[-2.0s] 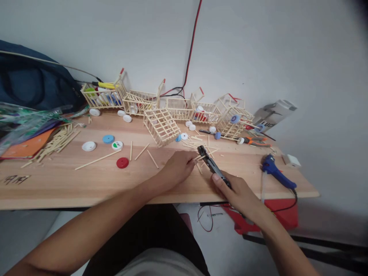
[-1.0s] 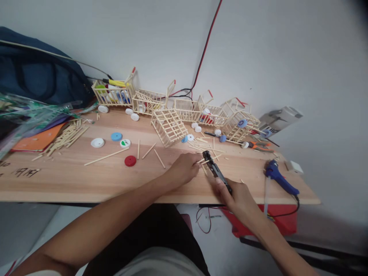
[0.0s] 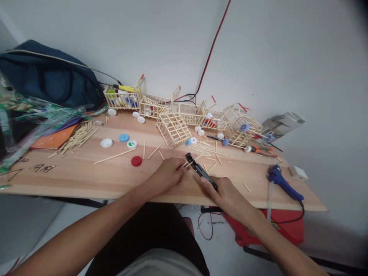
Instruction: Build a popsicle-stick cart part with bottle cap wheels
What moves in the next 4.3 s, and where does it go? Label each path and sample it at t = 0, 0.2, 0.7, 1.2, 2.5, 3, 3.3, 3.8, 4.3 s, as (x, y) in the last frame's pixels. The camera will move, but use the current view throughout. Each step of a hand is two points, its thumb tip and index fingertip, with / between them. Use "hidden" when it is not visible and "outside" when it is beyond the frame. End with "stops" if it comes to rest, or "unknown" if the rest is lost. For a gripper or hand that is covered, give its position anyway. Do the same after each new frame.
black cutting pliers: (201, 171) (200, 171) (198, 171) (216, 160) hidden hidden hidden (228, 151) (243, 168)
pair of thin wooden sticks: (185, 166) (184, 165) (182, 165) (191, 166) hidden hidden (197, 171) stops
green-printed plastic chopstick wrapper: hidden hidden hidden hidden hidden hidden outside (190, 176) (202, 182)
bamboo chopsticks: hidden hidden hidden hidden hidden hidden outside (190, 176) (202, 182)
left hand: (185, 170)/(183, 179) (184, 169)/(181, 179) (184, 168)/(180, 179) (193, 169)/(187, 176) (76, 142)/(85, 135) outside outside (166, 193)/(165, 202) (185, 198)/(183, 207)
right hand: (201, 178)/(202, 189) (198, 176)/(202, 188) (198, 176)/(207, 191) (207, 169)/(211, 182) unknown

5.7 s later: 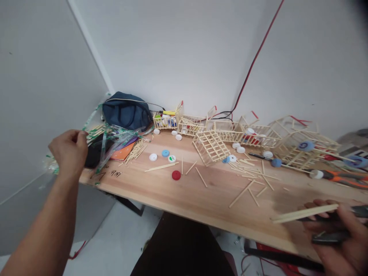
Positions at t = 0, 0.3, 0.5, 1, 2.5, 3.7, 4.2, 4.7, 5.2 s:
black cutting pliers: hidden hidden (309, 185) (312, 189) (314, 189) (315, 186) (317, 189) (313, 189) (299, 188)
pair of thin wooden sticks: (241, 193) (241, 193) (241, 193) (241, 193) (249, 206) hidden hidden hidden hidden
green-printed plastic chopstick wrapper: (92, 119) (108, 134) hidden hidden hidden hidden hidden hidden hidden
bamboo chopsticks: hidden hidden (239, 206) (242, 206) (251, 227) (248, 217) (249, 217) (244, 212) (242, 201)
left hand: (85, 133)/(88, 134) (112, 132)/(108, 127) (189, 170)/(191, 168) (198, 187)/(195, 197) (241, 209)/(241, 213) (261, 218)/(254, 230) (254, 219)/(251, 233) (250, 214)/(246, 229) (232, 202)/(228, 213)

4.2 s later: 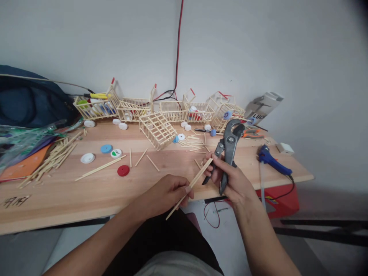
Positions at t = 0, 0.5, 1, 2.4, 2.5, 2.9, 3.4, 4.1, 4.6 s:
black cutting pliers: (228, 150) (226, 150) (221, 152) (200, 177) (200, 177) (198, 182) (195, 181) (195, 182) (191, 181)
bamboo chopsticks: (189, 189) (186, 186) (185, 177) (167, 174) (165, 181) (163, 198) (160, 203) (159, 203) (157, 203)
left hand: (193, 188)/(193, 201) (190, 186)/(189, 200) (176, 181)/(172, 193) (174, 159)/(174, 173) (175, 166)/(173, 182) (178, 185)/(171, 204) (174, 190)/(174, 205) (173, 191)/(188, 186) (171, 192)/(188, 185)
right hand: (212, 157)/(208, 157) (211, 160)/(209, 157) (206, 164)/(207, 167) (195, 184)/(190, 193) (200, 183)/(193, 196) (201, 185)/(197, 201) (201, 188)/(199, 200) (198, 187)/(201, 204) (194, 188)/(200, 204)

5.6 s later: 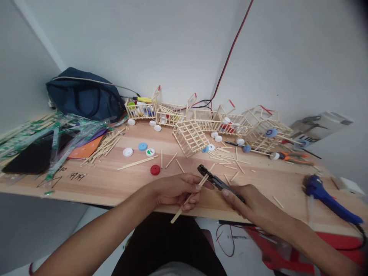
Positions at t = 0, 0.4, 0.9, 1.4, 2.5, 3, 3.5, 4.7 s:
black cutting pliers: (219, 182) (216, 181) (215, 178) (214, 176) (255, 177) (260, 172) (258, 169) (254, 169)
bamboo chopsticks: (190, 198) (189, 196) (188, 194) (187, 192) (121, 150) (140, 166) (165, 170) hidden
cut wooden stick: hidden hidden hidden hidden hidden hidden (181, 171) (180, 156)
left hand: (205, 191)/(216, 189) (204, 187)/(213, 187) (203, 185)/(210, 186) (202, 183)/(208, 182) (127, 149)/(124, 156) (153, 157)/(148, 163) (181, 160)/(176, 164) (167, 177)/(167, 164)
right hand: (221, 191)/(229, 206) (219, 188)/(230, 205) (219, 187)/(232, 204) (217, 182)/(233, 198) (254, 185)/(265, 193) (259, 186)/(263, 179) (256, 171)/(262, 160) (186, 160)/(180, 163)

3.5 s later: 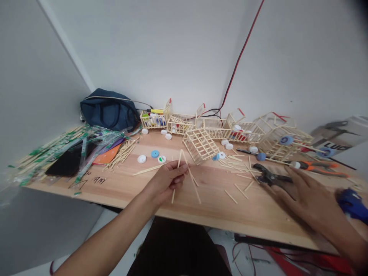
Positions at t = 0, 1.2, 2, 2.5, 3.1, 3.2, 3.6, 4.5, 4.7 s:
bamboo chopsticks: (177, 176) hidden (169, 151) (169, 150) (169, 152) (170, 154) (171, 154) (173, 155) (174, 156)
red bottle cap: hidden (169, 183) (178, 146) (181, 150) (183, 153) (184, 155) (184, 156) stops
cut wooden stick: (192, 178) (191, 164) (185, 152) (187, 155) (189, 158) (189, 158) (190, 159) hidden hidden
left hand: (192, 167)/(187, 170) (179, 183)/(178, 170) (175, 142)/(181, 144) (182, 154)/(182, 146) (186, 158)/(184, 147) (187, 159)/(185, 149) (187, 159)/(187, 150) (189, 160)/(188, 152) (190, 162)/(188, 152)
right hand: (273, 181)/(280, 169) (196, 167)/(191, 170) (192, 157)/(191, 163) (192, 158)/(192, 168) (190, 159)/(184, 157) (190, 159)/(184, 159) (190, 160)/(184, 160) (191, 162)/(188, 166) (190, 162)/(190, 171)

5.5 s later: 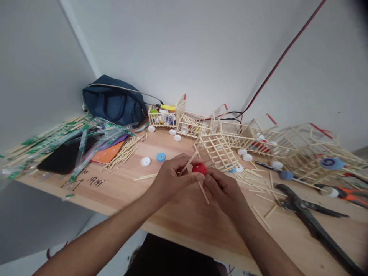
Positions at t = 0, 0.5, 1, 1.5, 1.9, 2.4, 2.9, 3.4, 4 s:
bamboo chopsticks: (186, 166) (187, 168) (186, 169) (184, 172) (184, 171) (185, 178) (186, 183) (186, 186) (187, 188)
red bottle cap: (200, 169) (201, 174) (200, 173) (201, 177) (202, 173) (205, 180) (204, 184) (205, 189) (205, 193)
cut wooden stick: hidden hidden hidden (206, 180) (207, 176) (212, 183) (212, 188) hidden hidden
left hand: (206, 176)/(204, 163) (208, 182)/(208, 165) (206, 183)/(206, 166) (208, 186)/(207, 170) (209, 181)/(206, 167) (204, 174)/(205, 174) (205, 180)/(202, 179) (206, 189)/(202, 187) (206, 195)/(200, 192)
right hand: (204, 175)/(203, 186) (206, 178)/(206, 193) (206, 179)/(203, 188) (205, 180)/(205, 192) (203, 177)/(201, 185) (205, 181)/(208, 193) (202, 187)/(210, 201) (204, 188)/(214, 201) (203, 195)/(212, 203)

